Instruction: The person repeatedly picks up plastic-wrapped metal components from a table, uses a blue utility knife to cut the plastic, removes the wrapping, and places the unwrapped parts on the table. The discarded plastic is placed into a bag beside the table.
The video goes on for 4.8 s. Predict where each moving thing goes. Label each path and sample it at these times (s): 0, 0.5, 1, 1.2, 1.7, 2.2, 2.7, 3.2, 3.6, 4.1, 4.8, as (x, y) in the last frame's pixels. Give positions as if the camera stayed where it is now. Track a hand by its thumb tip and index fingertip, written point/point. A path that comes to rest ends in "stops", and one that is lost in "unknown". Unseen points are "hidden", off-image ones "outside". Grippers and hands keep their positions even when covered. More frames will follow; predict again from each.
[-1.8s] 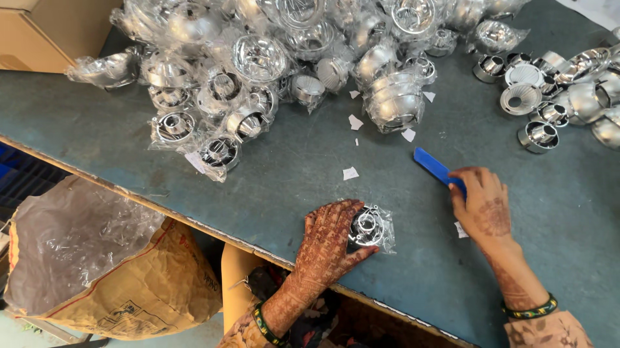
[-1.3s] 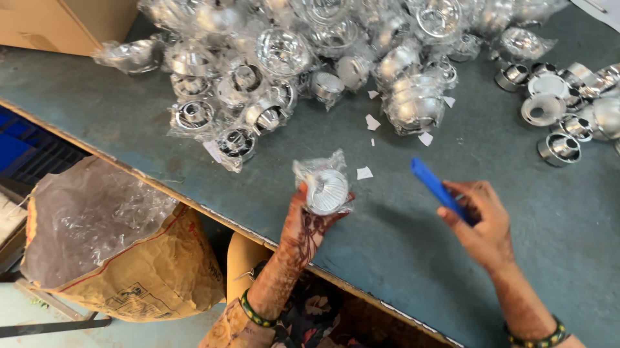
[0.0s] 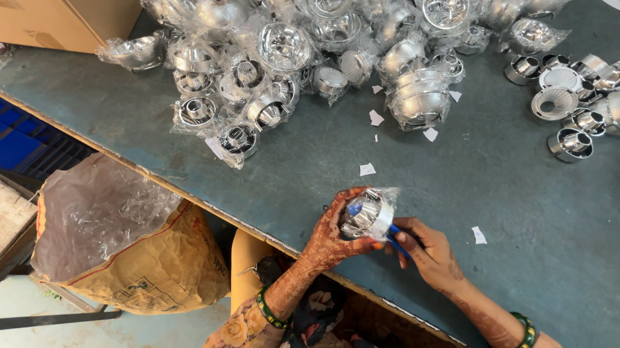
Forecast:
blue utility knife: (399, 240) (405, 254) (416, 262) (413, 261) (409, 246) (410, 239) (421, 192) (425, 189) stops
chrome ribbed reflector: (368, 217) (372, 221) (378, 231) (378, 230) (373, 222) (371, 222) (348, 195) (392, 224) (382, 233) (379, 231) (378, 228)
clear plastic wrapper: (374, 208) (384, 216) (388, 239) (388, 235) (384, 222) (384, 225) (350, 182) (384, 221) (374, 222) (374, 223) (394, 214)
left hand: (376, 245)/(365, 190) (378, 253)/(373, 197) (380, 268)/(384, 211) (379, 265)/(381, 208) (375, 251)/(362, 206) (376, 251)/(361, 209) (328, 196)/(331, 174) (374, 225)/(371, 208) (364, 214)/(360, 195) (372, 225)/(366, 194) (380, 215)/(381, 190)
right hand: (400, 235)/(389, 227) (408, 236)/(393, 235) (412, 239)/(400, 252) (409, 239)/(396, 248) (406, 230)/(397, 240) (399, 245)/(399, 228) (425, 205)/(435, 192) (389, 231)/(390, 193) (393, 237)/(388, 206) (401, 237)/(390, 213) (418, 213)/(421, 192)

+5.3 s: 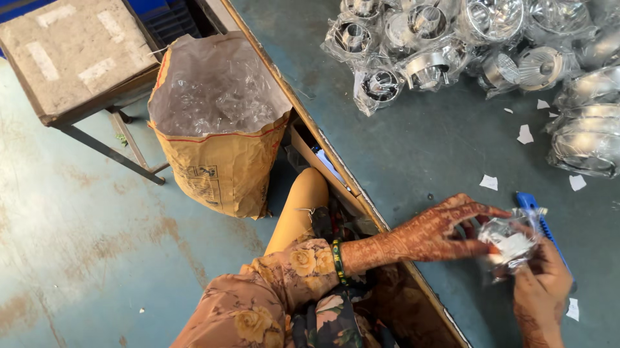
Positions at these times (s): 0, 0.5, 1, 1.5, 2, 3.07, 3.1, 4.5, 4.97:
chrome ribbed reflector: (508, 244) (587, 263) outside outside stops
clear plastic wrapper: (506, 242) (501, 210) (456, 249) (476, 248) (447, 263) (464, 276) (465, 276) hidden (257, 88)
plastic-wrapped chrome reflector: (380, 86) (380, 86) (380, 86) (380, 86) (380, 86) (433, 152) (437, 155) (440, 171) (440, 171)
plastic-wrapped chrome reflector: hidden hidden hidden hidden hidden (472, 172) (477, 175) (502, 187) (502, 187)
wrapped white-rimmed reflector: (351, 39) (351, 39) (351, 39) (351, 39) (351, 39) (431, 99) (433, 100) (439, 114) (439, 114)
wrapped chrome cone component: (426, 70) (426, 70) (426, 70) (426, 70) (426, 70) (467, 102) (472, 103) (482, 116) (482, 116)
wrapped ribbed silver reflector: (500, 72) (500, 72) (500, 72) (500, 72) (500, 72) (544, 141) (543, 146) (550, 165) (550, 165)
left hand: (488, 254)/(504, 219) (476, 245)/(472, 229) (431, 252)/(429, 239) (456, 249)/(457, 236) (456, 271)/(457, 263) (479, 295)/(468, 277) (480, 296)/(469, 277) (344, 135)/(347, 124) (272, 82)/(262, 71)
right hand: (514, 253)/(516, 228) (599, 261)/(587, 249) outside (604, 224)/outside (457, 150)/(478, 114) (460, 192)/(465, 149) (464, 195)/(470, 152) (495, 237)/(504, 222) (494, 240)/(502, 223)

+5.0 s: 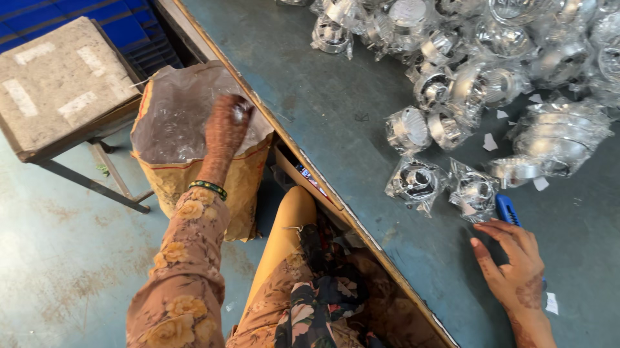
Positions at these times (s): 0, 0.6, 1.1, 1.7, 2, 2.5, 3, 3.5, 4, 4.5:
blue utility knife: (509, 213) (509, 213) (509, 213) (509, 213) (509, 213) (537, 245) (514, 255) (484, 238) (466, 253) (469, 260)
plastic-wrapped chrome reflector: (418, 182) (418, 182) (418, 182) (418, 182) (418, 182) (415, 185) (416, 183) (423, 188) (433, 194) (433, 193)
left hand: (254, 106)/(243, 96) (239, 176)/(230, 162) (243, 179)/(241, 173) (256, 101)/(252, 104) (327, 124)/(328, 118) (400, 222)/(428, 166) (388, 160)/(408, 161) (411, 193)/(419, 173) (443, 218)/(447, 181) (447, 201)/(454, 175)
right hand: (475, 242)/(481, 226) (471, 243)/(477, 226) (467, 242)/(473, 225) (509, 239)/(525, 228) (513, 273)/(541, 256) (503, 264)/(520, 252) (474, 277)/(490, 257) (446, 271)/(461, 248) (480, 269)/(451, 248) (483, 289)/(476, 264)

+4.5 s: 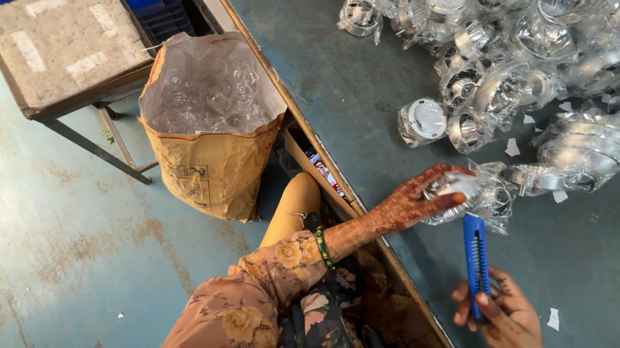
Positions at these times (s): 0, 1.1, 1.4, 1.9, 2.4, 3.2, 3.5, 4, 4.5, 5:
blue utility knife: (477, 266) (462, 269) (460, 274) (459, 278) (461, 280) (462, 269) (524, 283) (525, 268) (529, 266) (525, 234)
plastic-wrapped chrome reflector: (449, 194) (450, 212) (453, 216) (461, 226) (462, 227) (439, 179) (449, 228) (452, 253) stops
plastic-wrapped chrome reflector: (495, 196) (495, 196) (495, 196) (495, 196) (495, 196) (495, 196) (495, 196) (478, 198) (477, 207) (474, 208)
left hand: (460, 203)/(469, 178) (439, 230)/(446, 192) (439, 244)/(455, 193) (441, 258)/(467, 202) (439, 253)/(470, 207) (432, 211)/(428, 156) (436, 254)/(459, 209) (460, 224)/(469, 166) (443, 226)/(477, 190) (448, 228)/(475, 189)
right hand: (482, 296)/(477, 270) (440, 283)/(458, 256) (444, 285)/(454, 256) (457, 289)/(458, 258) (464, 288)/(460, 259) (473, 291)/(463, 262) (524, 304)/(519, 274) (506, 285)/(523, 264) (514, 288)/(526, 262) (523, 257)/(523, 233)

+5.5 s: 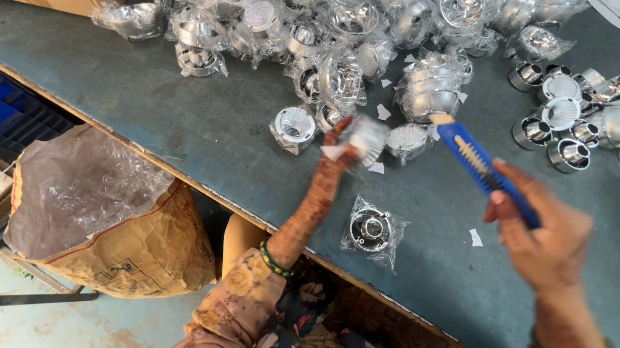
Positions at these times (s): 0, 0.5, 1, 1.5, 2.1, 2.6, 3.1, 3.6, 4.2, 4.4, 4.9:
blue utility knife: (484, 172) (407, 186) (404, 185) (406, 187) (407, 189) (451, 186) stops
plastic-wrapped chrome reflector: (365, 140) (366, 145) (368, 149) (368, 151) (367, 148) (376, 159) (382, 172) (381, 175) (375, 176) (373, 178) (373, 183)
left hand: (367, 163)/(361, 125) (336, 145)/(358, 136) (349, 152)/(359, 133) (348, 153)/(358, 133) (345, 147)/(355, 130) (345, 151)/(365, 145) (357, 164)/(368, 155) (362, 163)/(373, 155) (374, 191)/(372, 154) (370, 187)/(372, 156) (366, 181)/(366, 159)
right hand: (487, 195)/(491, 165) (419, 209)/(418, 181) (414, 205)/(415, 183) (414, 201)/(415, 182) (431, 214)/(419, 180) (456, 203)/(465, 176) (379, 177)/(388, 149) (384, 180)/(391, 156) (381, 180)/(387, 154) (381, 183)/(386, 154) (382, 193)/(381, 159)

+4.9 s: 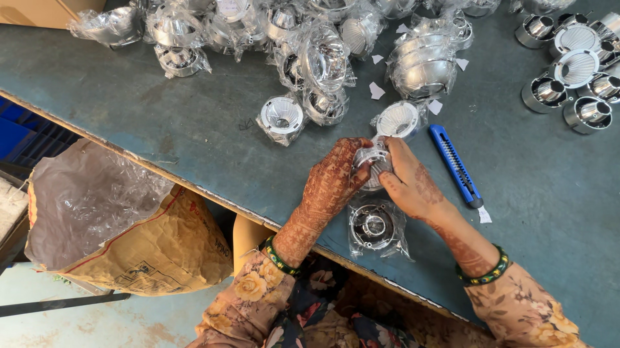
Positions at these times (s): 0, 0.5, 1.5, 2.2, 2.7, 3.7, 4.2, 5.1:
plastic-wrapped chrome reflector: (372, 166) (353, 141) (355, 150) (334, 137) (338, 140) (348, 153) (356, 162) (365, 156)
left hand: (366, 165)/(364, 142) (359, 151)/(335, 131) (349, 146)/(334, 129) (321, 131)/(306, 121) (328, 132)/(310, 121) (341, 141)/(330, 127) (350, 148)/(346, 135) (341, 143)/(337, 123)
right hand: (384, 176)/(380, 140) (363, 171)/(379, 173) (377, 162)/(380, 168) (376, 167)/(384, 164) (381, 158)/(388, 136) (376, 156)/(382, 141) (392, 143)/(393, 141) (380, 157)/(370, 148)

